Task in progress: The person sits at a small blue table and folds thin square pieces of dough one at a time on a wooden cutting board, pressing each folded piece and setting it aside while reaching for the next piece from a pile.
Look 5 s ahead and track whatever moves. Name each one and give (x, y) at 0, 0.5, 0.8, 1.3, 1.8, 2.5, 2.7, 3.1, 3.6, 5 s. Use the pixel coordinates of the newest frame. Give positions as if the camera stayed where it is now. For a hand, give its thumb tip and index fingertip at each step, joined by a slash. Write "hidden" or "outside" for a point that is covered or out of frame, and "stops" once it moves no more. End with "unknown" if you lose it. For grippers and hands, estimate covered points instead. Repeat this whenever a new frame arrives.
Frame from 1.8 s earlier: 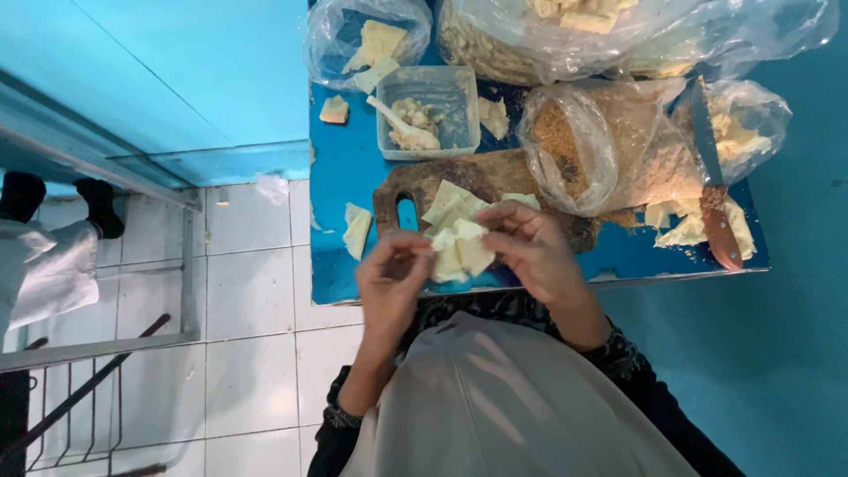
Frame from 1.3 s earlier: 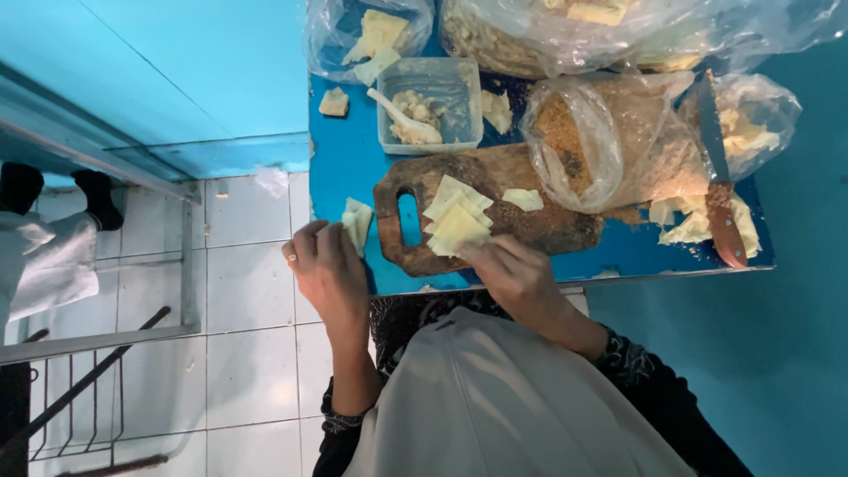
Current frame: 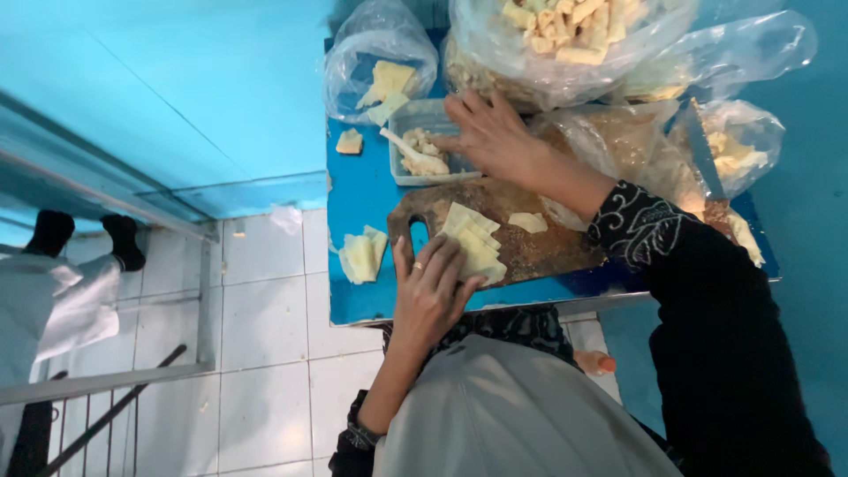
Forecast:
left hand: (479, 277)/(459, 254) (483, 278)/(454, 249) (483, 280)/(453, 249) (470, 270)/(452, 248) (471, 268)/(446, 248) (473, 268)/(443, 248) (474, 267)/(444, 249) (477, 271)/(447, 251) (445, 274)/(434, 268) (462, 269)/(460, 262)
right hand: (468, 142)/(434, 139) (463, 136)/(443, 135) (488, 154)/(467, 147) (506, 258)/(475, 239) (500, 230)/(463, 222) (494, 164)/(447, 167) (500, 184)/(474, 160) (585, 167)/(573, 123) (562, 175)/(553, 131) (503, 274)/(507, 245)

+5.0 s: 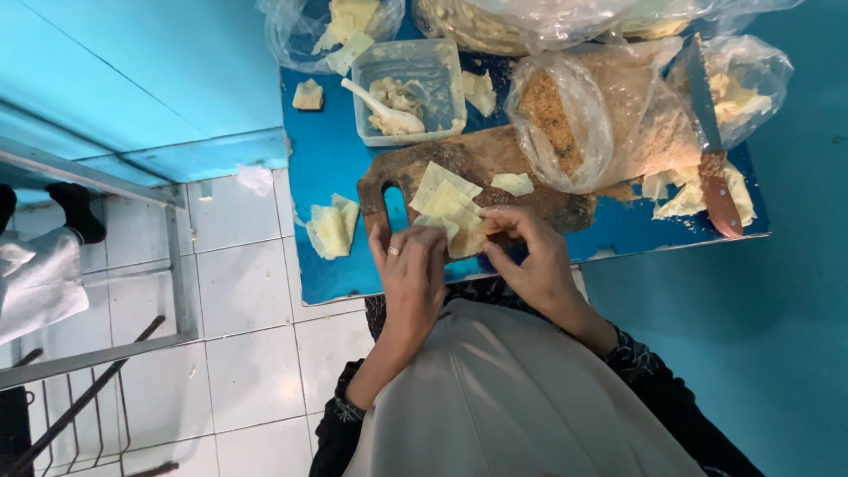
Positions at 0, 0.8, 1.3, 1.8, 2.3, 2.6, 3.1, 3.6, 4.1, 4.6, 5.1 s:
thin pale yellow dough square: (461, 236) (457, 241) (450, 250) (453, 244) (454, 240) (451, 233) (454, 228) (449, 217) (447, 214) (486, 202) hidden
left hand: (441, 242)/(439, 236) (443, 249)/(440, 242) (436, 260)/(437, 246) (445, 247)/(435, 241) (451, 249)/(434, 240) (445, 233)/(435, 220) (444, 231)/(439, 223) (442, 227)/(439, 211) (445, 232)/(435, 185) (449, 233)/(433, 205) (428, 244)/(410, 235)
right hand: (487, 245)/(490, 214) (484, 247)/(483, 226) (470, 249)/(463, 239) (462, 248)/(471, 238) (468, 250)/(469, 231) (465, 233)/(472, 223) (463, 229)/(469, 218) (458, 206)/(466, 195) (458, 221)/(458, 203) (503, 208)/(495, 200) (652, 2)/outside

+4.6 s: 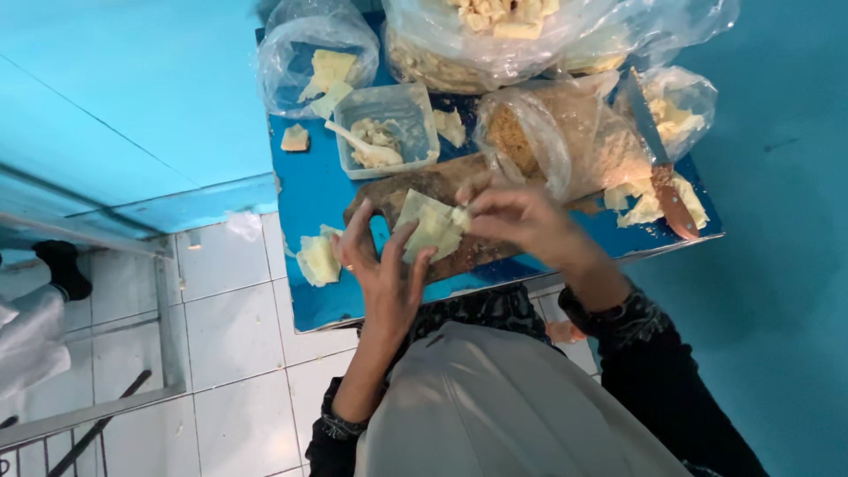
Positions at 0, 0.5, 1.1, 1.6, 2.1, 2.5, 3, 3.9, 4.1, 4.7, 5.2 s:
thin pale yellow dough square: (433, 236) (433, 236) (433, 236) (433, 236) (432, 244) (429, 240) (431, 244) (430, 235) (425, 241) (424, 234) (420, 222)
left hand: (430, 249)/(413, 223) (412, 263)/(394, 255) (419, 260)/(402, 253) (413, 259)/(406, 257) (421, 251)/(419, 238) (424, 254)/(419, 246) (422, 248)/(412, 240) (419, 244)/(413, 235) (415, 249)/(411, 242) (411, 239)/(406, 235) (410, 227)/(402, 211)
right hand: (476, 221)/(469, 215) (576, 41)/(578, 20) (523, 164)/(529, 150) (458, 247)/(438, 230) (456, 247)/(450, 240) (443, 245)/(440, 234) (434, 246)/(444, 235) (432, 237)/(441, 226) (436, 245)/(437, 234) (434, 238)/(435, 227) (428, 224)/(431, 212)

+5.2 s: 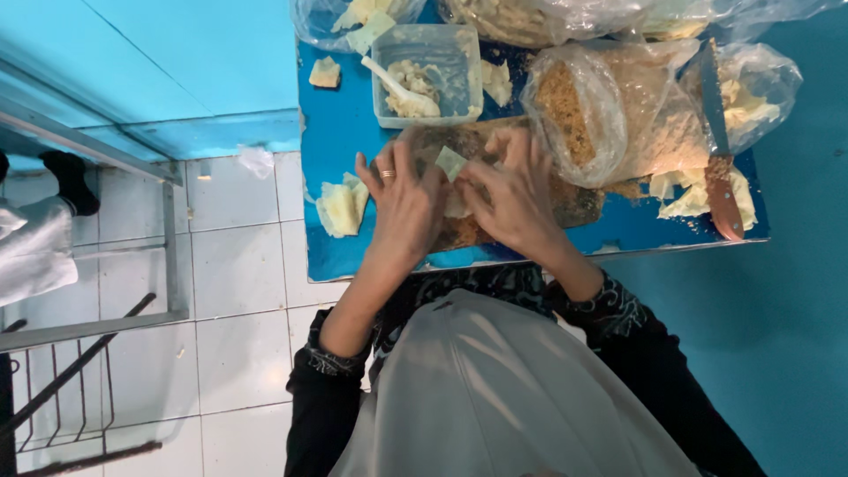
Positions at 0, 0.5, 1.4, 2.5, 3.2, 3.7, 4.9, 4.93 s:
thin pale yellow dough square: (456, 204) (456, 204) (456, 204) (456, 204) (473, 187) (473, 189) (466, 193) (466, 191)
left hand: (441, 188)/(436, 170) (413, 208)/(409, 189) (441, 211)/(427, 197) (438, 207)/(430, 204) (452, 210)/(455, 198) (445, 205)/(455, 187) (444, 199)/(441, 192) (444, 199)/(440, 192)

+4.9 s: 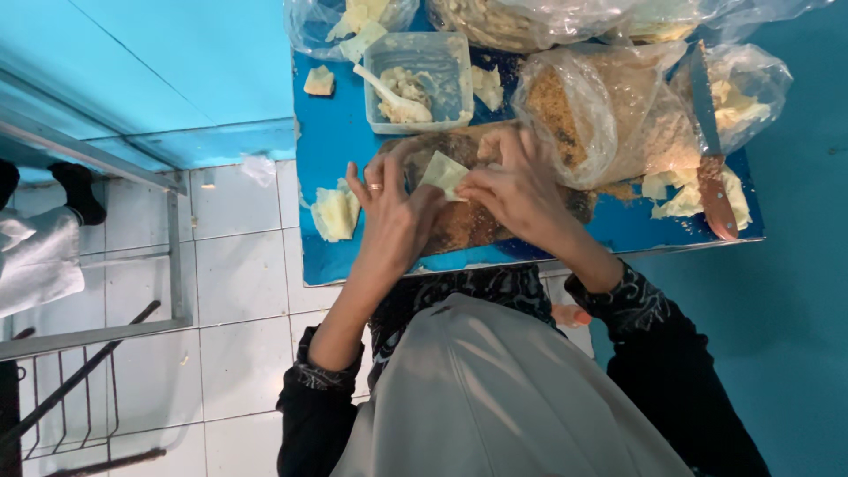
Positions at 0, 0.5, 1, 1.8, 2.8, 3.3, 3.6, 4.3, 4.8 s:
thin pale yellow dough square: (450, 193) (450, 190) (450, 188) (449, 185) (450, 173) (445, 168) (448, 159) hidden hidden
left hand: (435, 202)/(431, 196) (440, 190)/(431, 163) (439, 189)/(431, 180) (442, 190)/(433, 182) (438, 186)/(438, 166) (438, 198)/(435, 161) (440, 199)/(424, 151) (429, 199)/(415, 188) (423, 195)/(404, 185)
right hand: (459, 198)/(465, 184) (461, 195)/(468, 183) (460, 188)/(467, 177) (461, 189)/(467, 182) (462, 169)/(471, 162) (460, 187)/(454, 165) (456, 166)/(461, 151) unknown

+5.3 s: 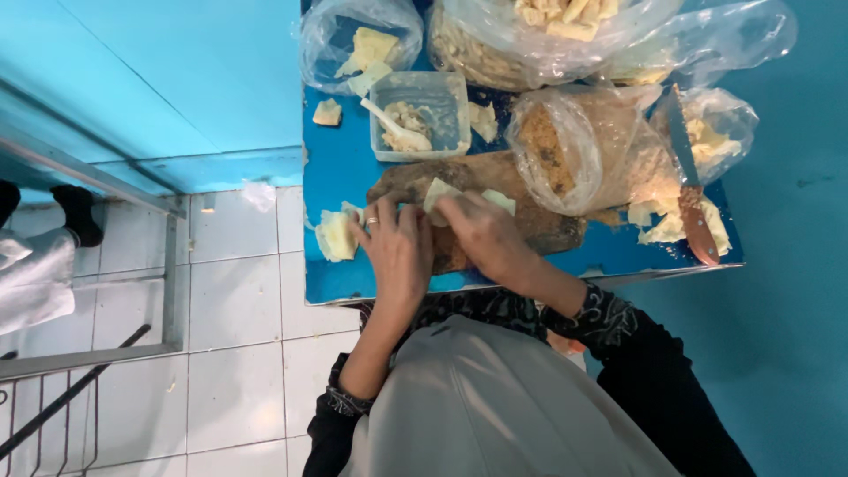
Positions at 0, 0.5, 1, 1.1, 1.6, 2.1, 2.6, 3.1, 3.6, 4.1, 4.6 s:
left hand: (424, 217)/(418, 214) (436, 211)/(438, 191) (434, 213)/(430, 207) (436, 212)/(431, 206) (436, 214)/(430, 209) (433, 219)/(429, 209) (435, 214)/(430, 189) (429, 212)/(426, 194) (433, 210)/(429, 195) (431, 201)/(423, 192) (383, 217)/(360, 195)
right hand: (448, 217)/(443, 202) (474, 208)/(470, 197) (464, 207)/(469, 193) (470, 212)/(478, 190) (463, 204)/(466, 186) (456, 209)/(457, 191) (449, 207)/(449, 183) (458, 214)/(457, 199) (454, 210)/(458, 198) (454, 205)/(453, 193) (430, 171)/(441, 154)

